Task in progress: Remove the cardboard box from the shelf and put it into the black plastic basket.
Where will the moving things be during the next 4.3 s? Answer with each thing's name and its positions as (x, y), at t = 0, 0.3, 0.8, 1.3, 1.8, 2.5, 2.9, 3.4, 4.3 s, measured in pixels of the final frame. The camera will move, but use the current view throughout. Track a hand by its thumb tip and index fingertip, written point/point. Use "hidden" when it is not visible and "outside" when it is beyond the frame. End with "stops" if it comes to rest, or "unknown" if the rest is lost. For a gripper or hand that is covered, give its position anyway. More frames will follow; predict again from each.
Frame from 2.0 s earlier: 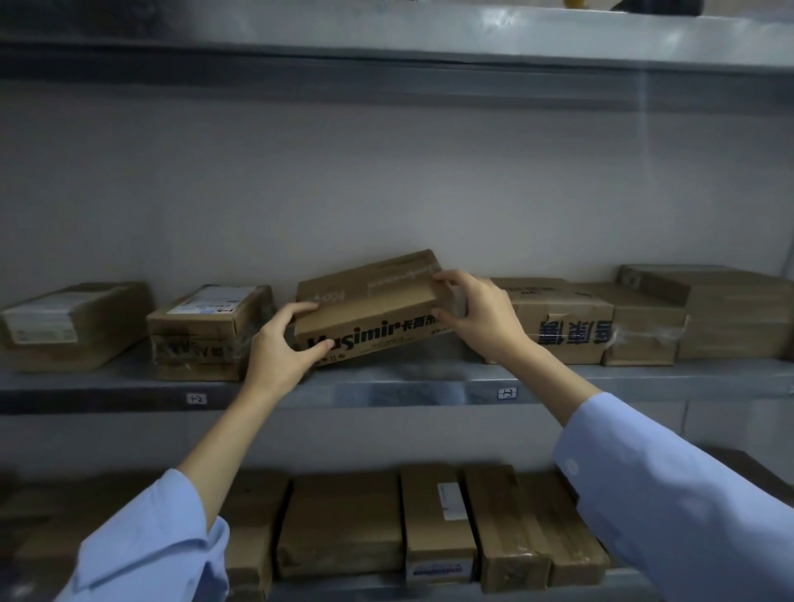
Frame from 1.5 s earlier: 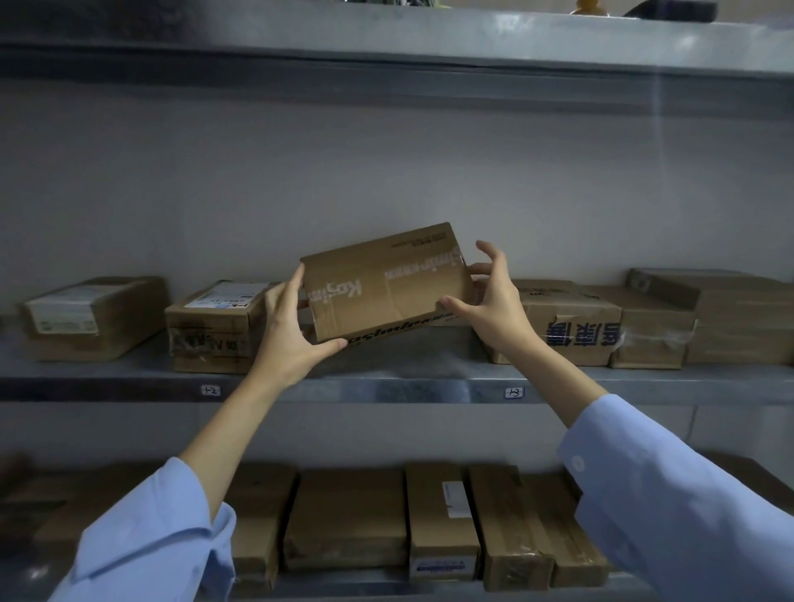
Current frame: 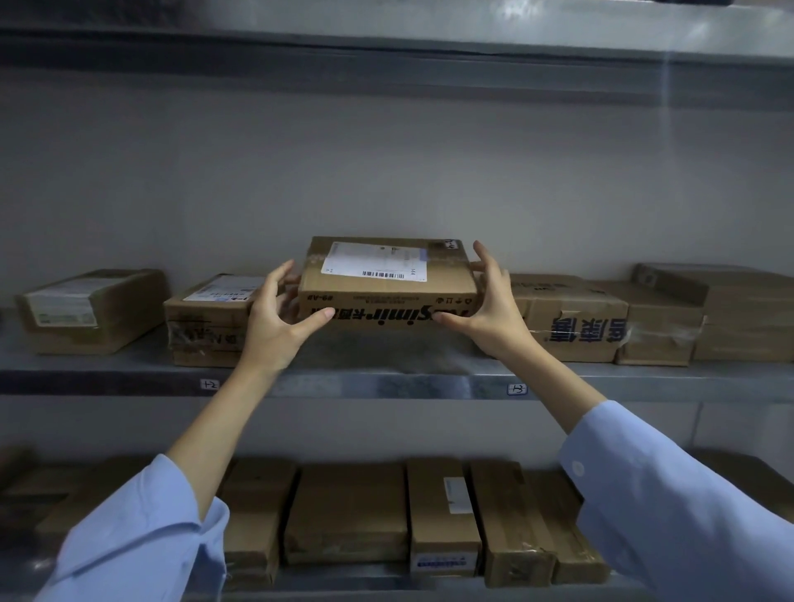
flat Kasimir cardboard box: (386, 282) (387, 288) (390, 323) stops
square cardboard box with dark characters and blue note: (567, 319) (567, 319) (567, 319) (567, 319) (567, 319) (609, 318) (619, 287) (623, 266) (628, 263)
left hand: (332, 312)/(297, 261) (337, 319)/(307, 268) (343, 337)/(326, 304) (352, 320)/(332, 273) (459, 313)/(438, 266) (528, 322)/(499, 285) (528, 301)/(502, 258) (526, 296)/(490, 243) (534, 290)/(498, 236)
right hand: (434, 315)/(475, 242) (429, 316)/(462, 248) (428, 332)/(451, 286) (438, 306)/(453, 262) (556, 303)/(583, 248) (595, 322)/(600, 288) (599, 306)/(611, 269) (600, 302)/(627, 240) (594, 303)/(626, 233)

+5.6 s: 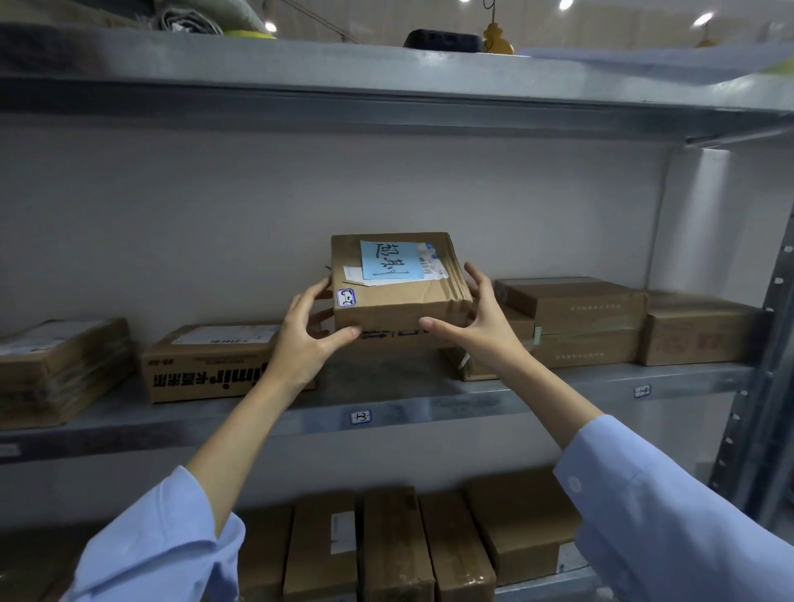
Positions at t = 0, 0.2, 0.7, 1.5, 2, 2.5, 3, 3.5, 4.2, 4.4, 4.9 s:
square cardboard box with dark characters and blue note: (398, 292) (402, 297) (389, 302) (374, 295) (364, 298) (355, 357) outside hidden hidden hidden hidden
left hand: (358, 328)/(331, 279) (353, 337)/(338, 288) (338, 353)/(309, 265) (339, 347)/(314, 276) (333, 364)/(304, 307) (319, 444)/(279, 365) outside unknown
right hand: (423, 322)/(461, 263) (431, 325)/(458, 268) (440, 331)/(450, 268) (437, 304)/(447, 267) (410, 347)/(422, 281) (365, 449)/(417, 335) outside unknown

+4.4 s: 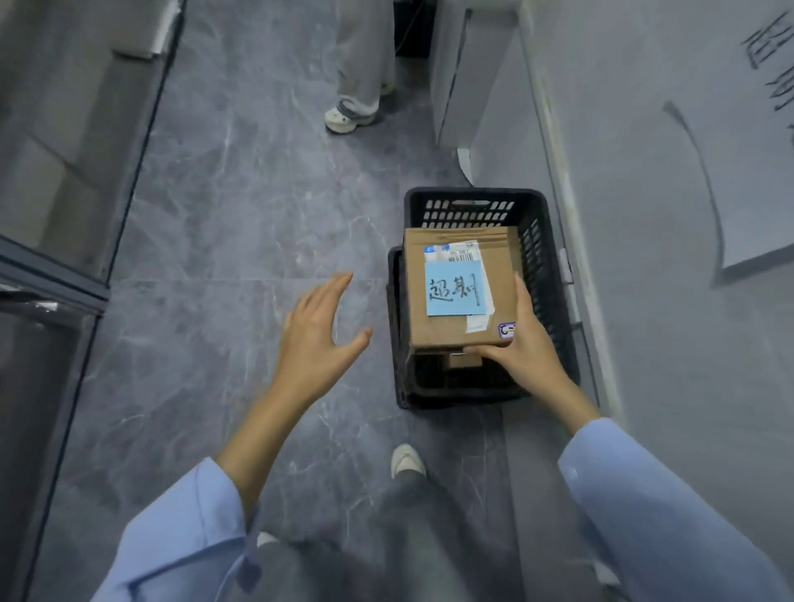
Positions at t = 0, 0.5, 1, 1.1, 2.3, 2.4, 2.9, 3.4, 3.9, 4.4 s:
square cardboard box with dark characters and blue note: (462, 288) (516, 290) (506, 299) (506, 298) (506, 303) stops
left hand: (368, 325)/(347, 270) (430, 320)/(417, 281) (436, 323)/(427, 286) (435, 325)/(427, 288) (433, 333)/(423, 298) (433, 333)/(423, 298) (452, 326)/(441, 290) (442, 327)/(433, 291) (433, 333)/(425, 294) (384, 325)/(359, 288)
right hand: (459, 348)/(511, 266) (510, 349)/(545, 298) (507, 357)/(536, 308) (507, 356)/(537, 308) (511, 356)/(535, 310) (509, 355)/(535, 310) (506, 357)/(531, 315) (498, 347)/(509, 314) (496, 344)/(502, 313) (439, 302)/(444, 267)

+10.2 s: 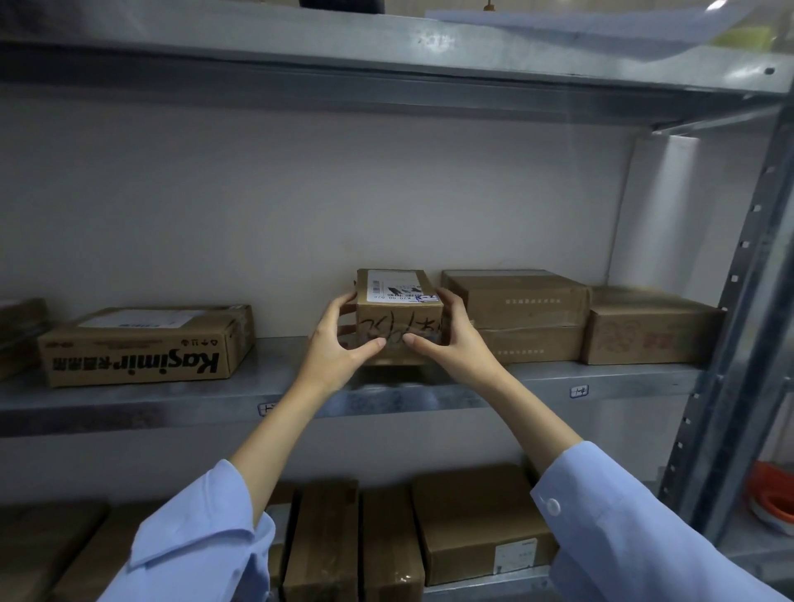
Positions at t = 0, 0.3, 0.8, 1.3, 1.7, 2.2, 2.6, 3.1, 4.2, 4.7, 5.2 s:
small taped cardboard box with handwriting: (398, 315) (405, 332) (415, 331) stops
large cardboard box with white tape and blue note: (519, 317) (519, 317) (519, 317) (519, 317) (519, 317) (523, 316) (527, 291) (535, 270) (544, 256) (543, 272) (544, 270)
left hand: (382, 339)/(356, 295) (391, 351)/(366, 309) (382, 334)/(359, 293) (437, 316)/(418, 272) (490, 307)/(459, 267) (487, 306)/(460, 274) (489, 288)/(463, 249) (489, 279)/(465, 241) (503, 289)/(464, 244) (500, 297)/(466, 246) (502, 294)/(470, 240)
right hand: (406, 339)/(435, 290) (412, 348)/(437, 302) (421, 325)/(445, 286) (493, 299)/(507, 266) (553, 301)/(570, 263) (557, 308)/(562, 275) (560, 291)/(570, 255) (574, 286)/(593, 259) (579, 285)/(594, 244) (571, 308)/(595, 245) (573, 290)/(602, 240)

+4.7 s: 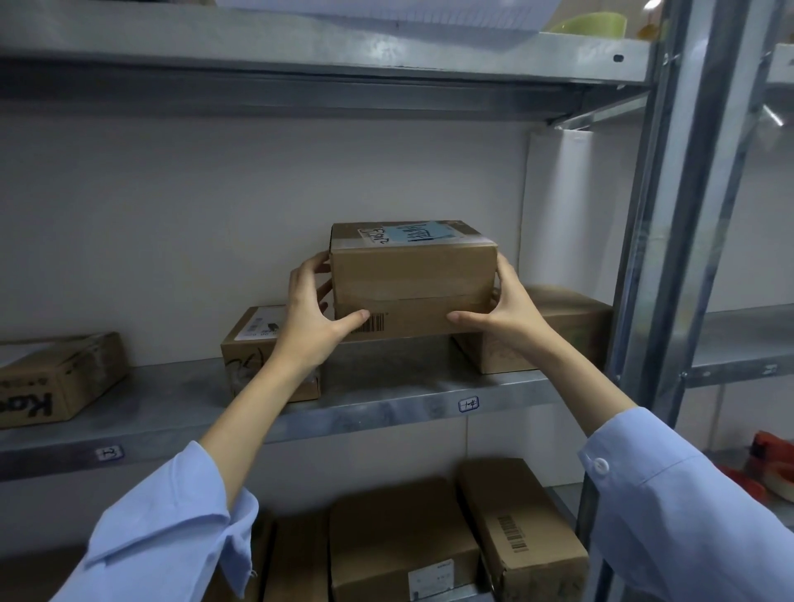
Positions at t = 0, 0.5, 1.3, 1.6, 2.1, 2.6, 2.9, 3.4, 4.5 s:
large cardboard box with white tape and blue note: (413, 281) (411, 278) (388, 268) (392, 270) (406, 254) (407, 261) (400, 267) (410, 254) (401, 303)
left hand: (369, 311)/(332, 257) (369, 307)/(333, 250) (348, 294)/(308, 232) (348, 295)/(309, 233) (356, 286)/(319, 219) (364, 289)/(317, 226) (364, 310)/(327, 245) (386, 346)/(355, 259) (376, 403)/(330, 303)
right hand: (447, 317)/(475, 248) (441, 299)/(482, 242) (465, 290)/(475, 242) (462, 312)/(494, 232) (462, 319)/(495, 251) (460, 330)/(480, 261) (445, 345)/(463, 263) (436, 337)/(468, 255) (418, 411)/(469, 300)

